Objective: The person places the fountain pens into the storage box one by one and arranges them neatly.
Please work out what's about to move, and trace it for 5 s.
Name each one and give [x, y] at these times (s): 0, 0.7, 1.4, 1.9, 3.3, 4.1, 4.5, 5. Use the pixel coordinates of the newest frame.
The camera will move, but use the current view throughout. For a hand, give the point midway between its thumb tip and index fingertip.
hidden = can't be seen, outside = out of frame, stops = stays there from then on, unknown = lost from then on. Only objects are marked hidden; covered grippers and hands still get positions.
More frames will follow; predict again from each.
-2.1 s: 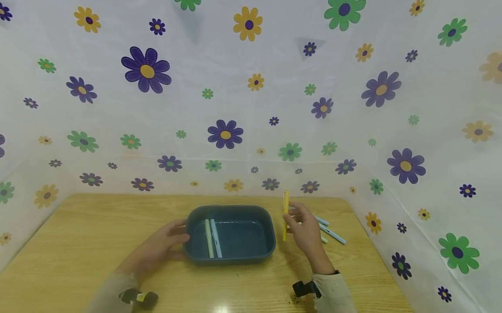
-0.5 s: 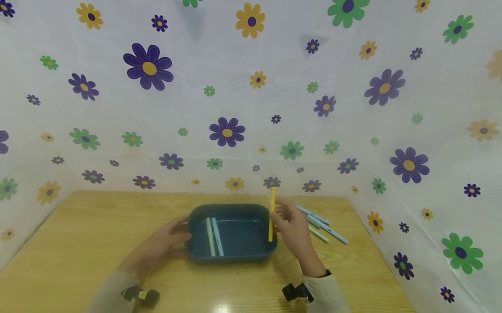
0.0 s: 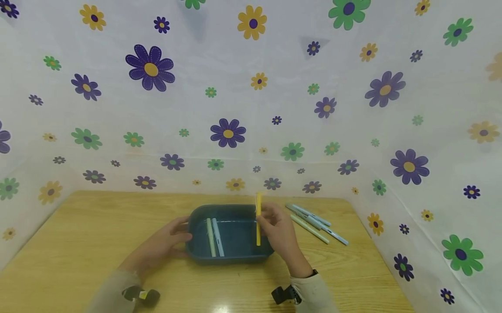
yellow fountain pen: [259, 219] [251, 222] [239, 230] [232, 233] [225, 238] stops
right hand: [258, 210] [251, 212] [240, 221] [234, 226] [234, 225] [269, 217] [277, 216] [286, 215]

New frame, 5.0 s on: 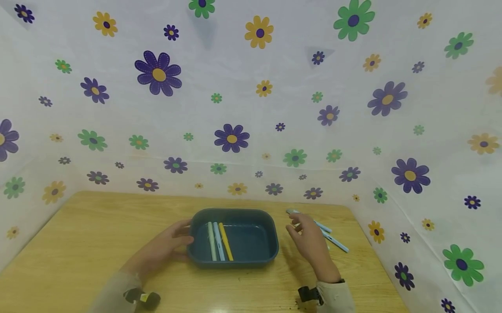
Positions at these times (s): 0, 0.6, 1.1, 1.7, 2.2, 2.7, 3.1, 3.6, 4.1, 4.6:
pale green fountain pen: [310, 236] [310, 236] [311, 235] [305, 238] [300, 241] [299, 242] [296, 243] [298, 242] [297, 241] [297, 228]
right hand: [288, 220] [303, 223] [312, 230] [306, 234] [300, 235] [298, 237] [296, 236] [294, 235] [294, 232] [294, 220]

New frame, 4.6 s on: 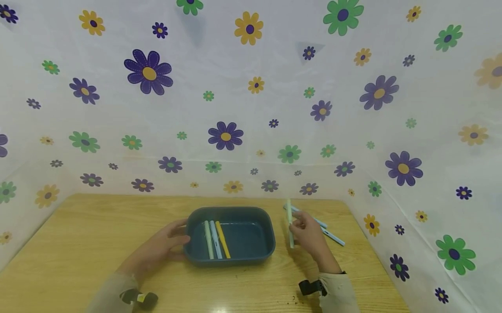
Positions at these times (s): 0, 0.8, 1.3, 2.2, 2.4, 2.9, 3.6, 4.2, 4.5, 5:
pale green fountain pen: [290, 223] [295, 218] [291, 218] [285, 219] [285, 219] [281, 220] [279, 219] [275, 219] [272, 220] [264, 220]
right hand: [290, 217] [295, 212] [290, 213] [285, 213] [285, 213] [282, 213] [278, 214] [275, 213] [272, 214] [264, 215]

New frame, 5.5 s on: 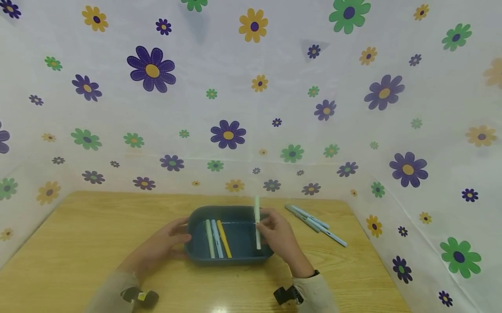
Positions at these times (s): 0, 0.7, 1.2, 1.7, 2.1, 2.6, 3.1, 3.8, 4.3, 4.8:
pale green fountain pen: [258, 223] [242, 226] [238, 232] [234, 237] [232, 237] stops
right hand: [258, 216] [244, 220] [241, 226] [237, 233] [236, 233] [234, 236] [241, 227] [274, 215] [289, 214] [301, 220]

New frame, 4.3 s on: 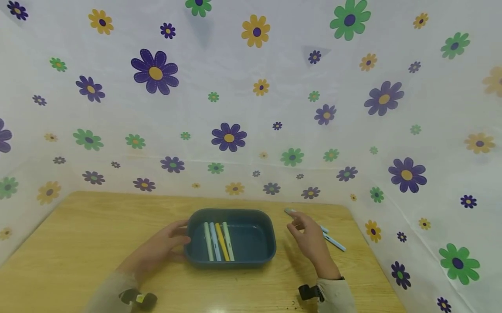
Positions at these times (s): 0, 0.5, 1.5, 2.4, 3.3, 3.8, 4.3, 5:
grey-green fountain pen: [302, 223] [302, 223] [302, 222] [298, 233] [298, 244] [298, 246] [295, 237] [293, 227]
right hand: [289, 217] [300, 223] [303, 227] [299, 232] [298, 239] [295, 237] [293, 228] [292, 216]

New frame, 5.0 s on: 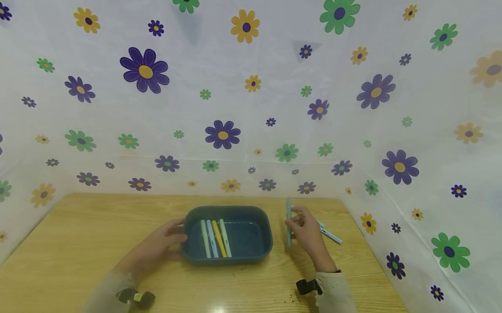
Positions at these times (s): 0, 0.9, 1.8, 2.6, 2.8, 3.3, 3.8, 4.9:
grey-green fountain pen: [289, 223] [289, 222] [288, 220] [284, 220] [283, 220] [280, 221] [275, 221] [244, 230]
right hand: [288, 212] [287, 211] [288, 209] [283, 208] [281, 209] [278, 210] [274, 210] [243, 219]

